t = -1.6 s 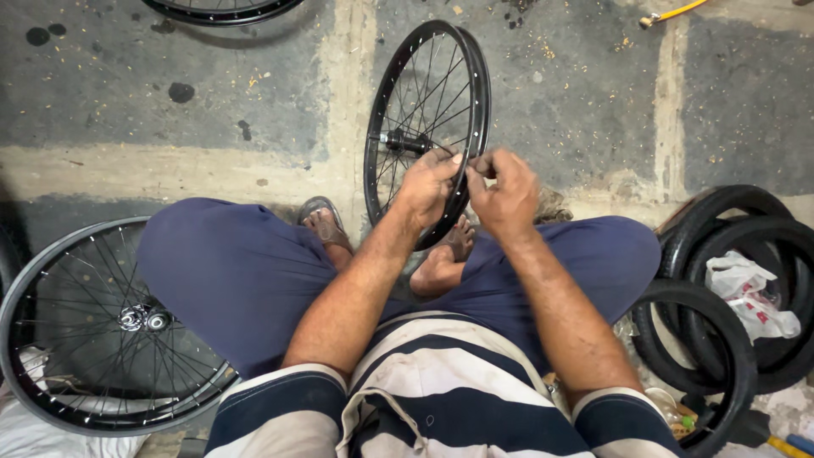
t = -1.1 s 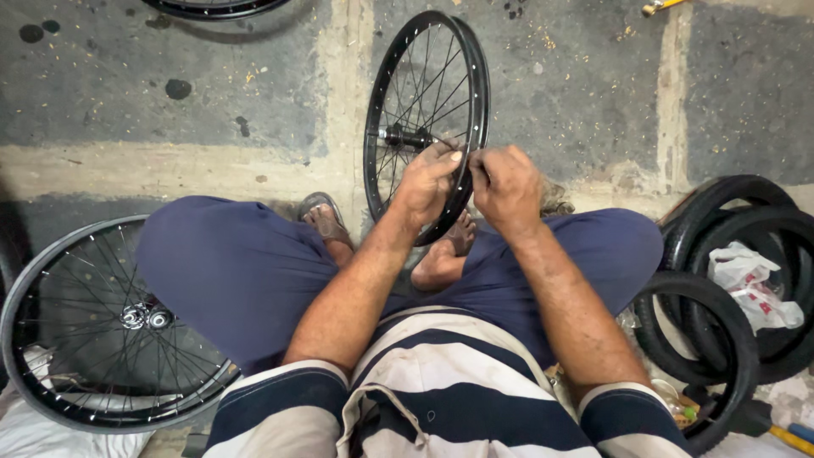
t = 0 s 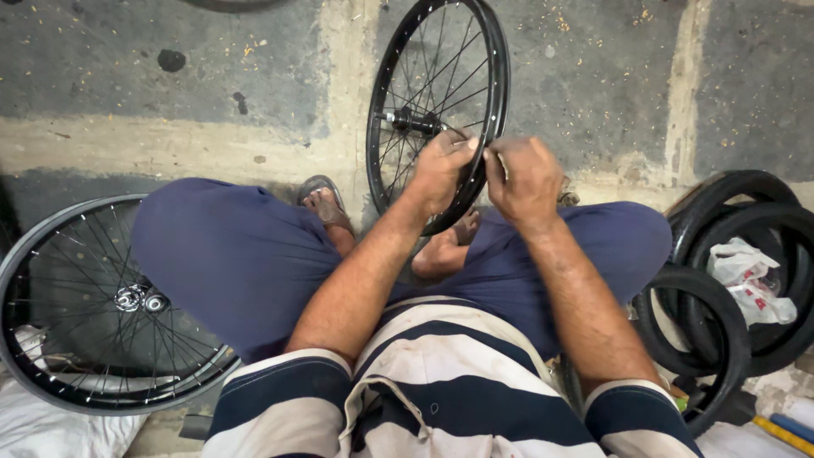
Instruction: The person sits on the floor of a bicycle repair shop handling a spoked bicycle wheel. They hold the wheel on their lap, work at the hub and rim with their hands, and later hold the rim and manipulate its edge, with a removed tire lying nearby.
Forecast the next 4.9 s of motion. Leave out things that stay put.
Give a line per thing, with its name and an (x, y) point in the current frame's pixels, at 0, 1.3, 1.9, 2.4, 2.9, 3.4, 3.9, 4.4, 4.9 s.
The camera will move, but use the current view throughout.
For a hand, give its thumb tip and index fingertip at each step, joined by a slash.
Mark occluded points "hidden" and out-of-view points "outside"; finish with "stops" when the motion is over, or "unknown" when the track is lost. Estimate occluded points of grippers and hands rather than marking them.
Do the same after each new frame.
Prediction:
black spoked bicycle wheel: (435, 116) (398, 103) (414, 80) (428, 74) (457, 106) (444, 102) (500, 99) (472, 42) (529, 66)
left hand: (475, 139)/(478, 137) (446, 133)/(444, 114) (458, 104)/(459, 99) (421, 108)/(414, 96) (427, 75)/(436, 70) (421, 95)/(412, 80) (510, 63)/(496, 50) (483, 53)/(471, 41) (539, 66)/(530, 53)
right hand: (488, 150)/(498, 143) (463, 94)/(457, 70) (479, 72)/(472, 53) (456, 94)/(473, 59) (670, 259)/(683, 262) (565, 286)/(558, 278) (560, 254)/(564, 251) (520, 213)/(522, 215) (519, 319)/(519, 321)

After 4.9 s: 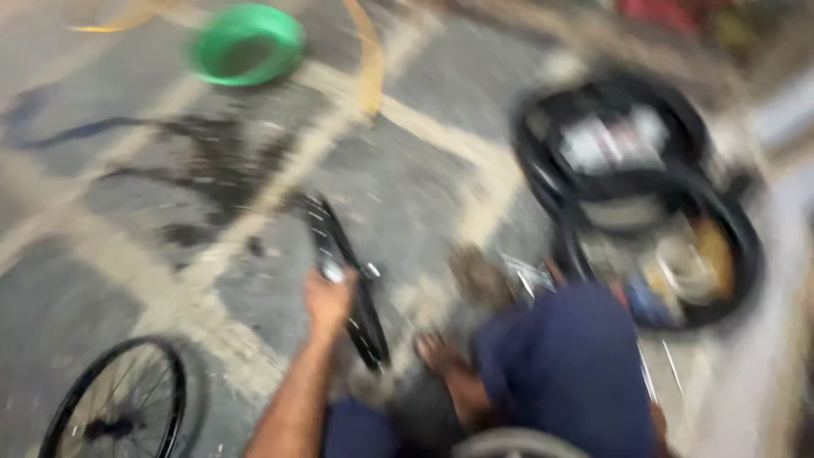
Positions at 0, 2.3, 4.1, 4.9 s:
black spoked bicycle wheel: (346, 280) (440, 310) (334, 349) (343, 385)
left hand: (349, 274)/(336, 273) (417, 276)/(410, 275) (362, 404)/(327, 412) (372, 382)/(327, 394)
right hand: (594, 387)/(596, 382) outside unknown

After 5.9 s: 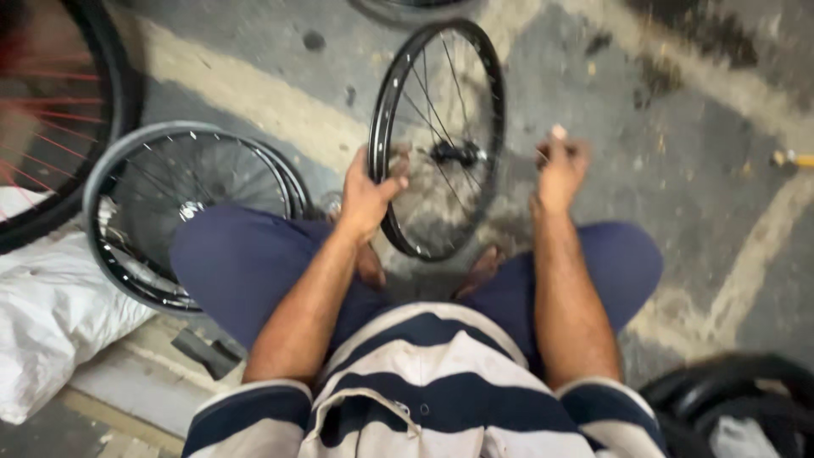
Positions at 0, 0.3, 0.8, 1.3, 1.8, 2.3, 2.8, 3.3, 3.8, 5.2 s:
black spoked bicycle wheel: (440, 144) (524, 95) (591, 136) (556, 158) (543, 155) (547, 162) (567, 158) (480, 173) (470, 172) (472, 166)
small round metal spoke wrench: hidden hidden (799, 179) (774, 151) (756, 134) (763, 144) outside (735, 137) (648, 248) hidden
left hand: (407, 181)/(396, 148) (388, 169)/(384, 118) (412, 188)/(427, 152) (346, 110)/(400, 102) (331, 120)/(393, 108) (332, 123)/(392, 113) (330, 127)/(392, 121) (335, 115)/(339, 110) (327, 121)/(329, 128) (316, 104)/(336, 127)
right hand: (562, 123)/(565, 134) (692, 122)/(676, 133) (790, 178)/(786, 189) (768, 160)/(775, 170) (748, 140)/(761, 153) (752, 152)/(770, 162) (812, 145)/outside (722, 141)/(739, 154) (661, 253)/(646, 255) (469, 203)/(482, 194)

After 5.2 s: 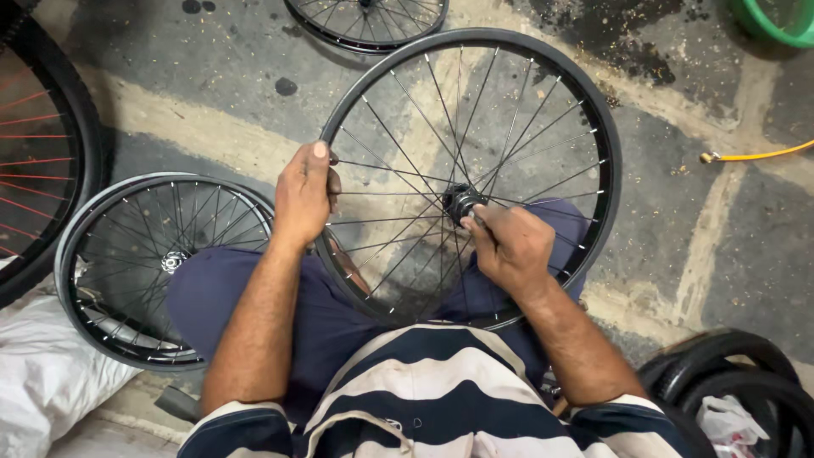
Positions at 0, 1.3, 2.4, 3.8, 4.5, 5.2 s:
black spoked bicycle wheel: (466, 188) (461, 218) (472, 202) (463, 146) (476, 146) (457, 136)
small round metal spoke wrench: hidden (628, 272) (559, 261) hidden hidden (606, 164)
left hand: (319, 146)/(335, 165) (287, 168)/(308, 180) (336, 162)/(357, 167) (275, 161)/(324, 161) (287, 155)/(333, 150) (308, 138)/(338, 153)
right hand: (467, 221)/(479, 212) (652, 254)/(643, 245) (537, 269)/(563, 266) (704, 171)/(681, 167) (703, 163)/(682, 140) (634, 151)/(600, 154)

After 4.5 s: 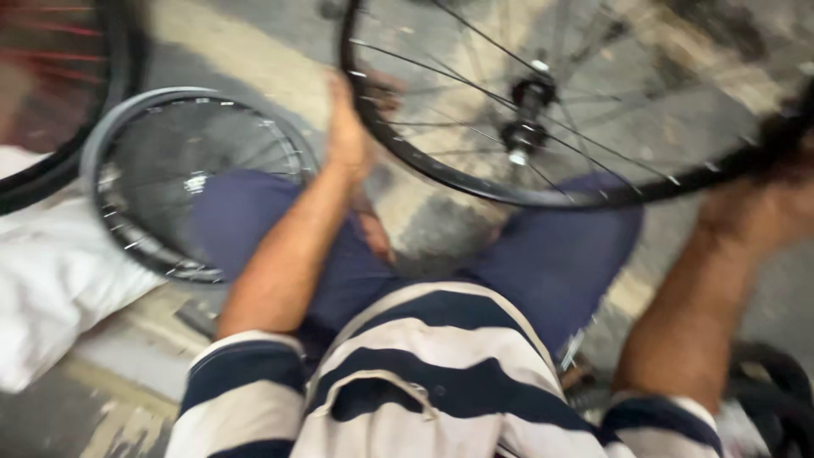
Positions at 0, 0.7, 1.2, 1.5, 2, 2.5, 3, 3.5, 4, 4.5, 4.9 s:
black spoked bicycle wheel: (547, 89) (522, 78) (505, 90) (518, 74) (495, 146) (464, 178) (467, 175) (467, 178) (452, 164) stops
small round metal spoke wrench: hidden (690, 135) (663, 147) (684, 143) (642, 116) (527, 94) (534, 87) (538, 98) (511, 63) (511, 59) (521, 65)
left hand: (329, 72)/(379, 76) (354, 57)/(383, 82) (351, 63)/(376, 82) (356, 72)/(373, 84) (447, 152)/(424, 109) (477, 211)/(453, 182) (483, 183)/(494, 171) (484, 193)/(498, 184) (475, 170)/(490, 162) (481, 171)/(498, 166) (490, 170)/(507, 168)
right hand: outside/(804, 113) (729, 123)/(685, 122) (703, 134)/(649, 132) (726, 132)/(687, 129) (656, 111)/(657, 111) (521, 93)/(527, 92) (529, 81)/(533, 87) (532, 91)/(535, 98) (505, 56)/(509, 62) (505, 52)/(510, 59) (515, 57)/(521, 63)

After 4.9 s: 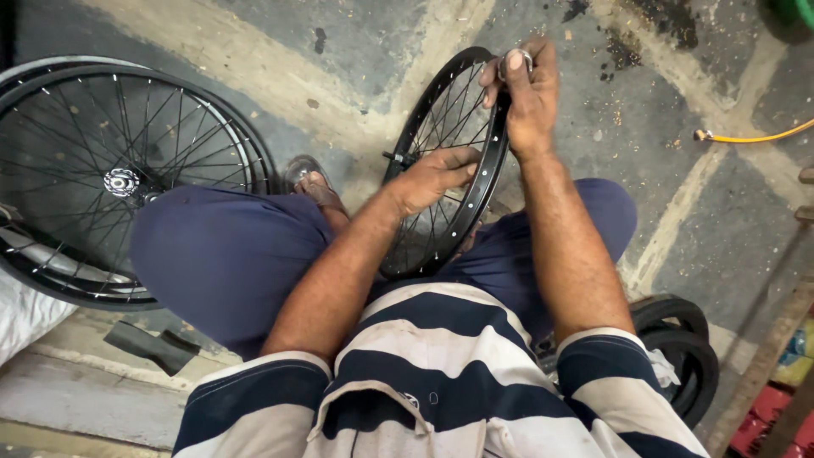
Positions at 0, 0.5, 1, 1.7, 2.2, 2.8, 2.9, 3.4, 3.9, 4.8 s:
small round metal spoke wrench: (519, 62) (521, 62) (521, 65) (510, 71) (507, 68) stops
left hand: (480, 168)/(493, 164) (480, 169)/(494, 163) (483, 169)/(495, 167) (475, 157)/(482, 140) (478, 164)/(488, 155) (478, 161)/(487, 157) (476, 157)/(484, 156) (475, 159)/(484, 148) (478, 160)/(488, 155) (476, 161)/(484, 157)
right hand: (515, 54)/(517, 59) (517, 55)/(520, 61) (518, 58)/(521, 61) (510, 62)/(512, 70) (504, 58)/(506, 66) stops

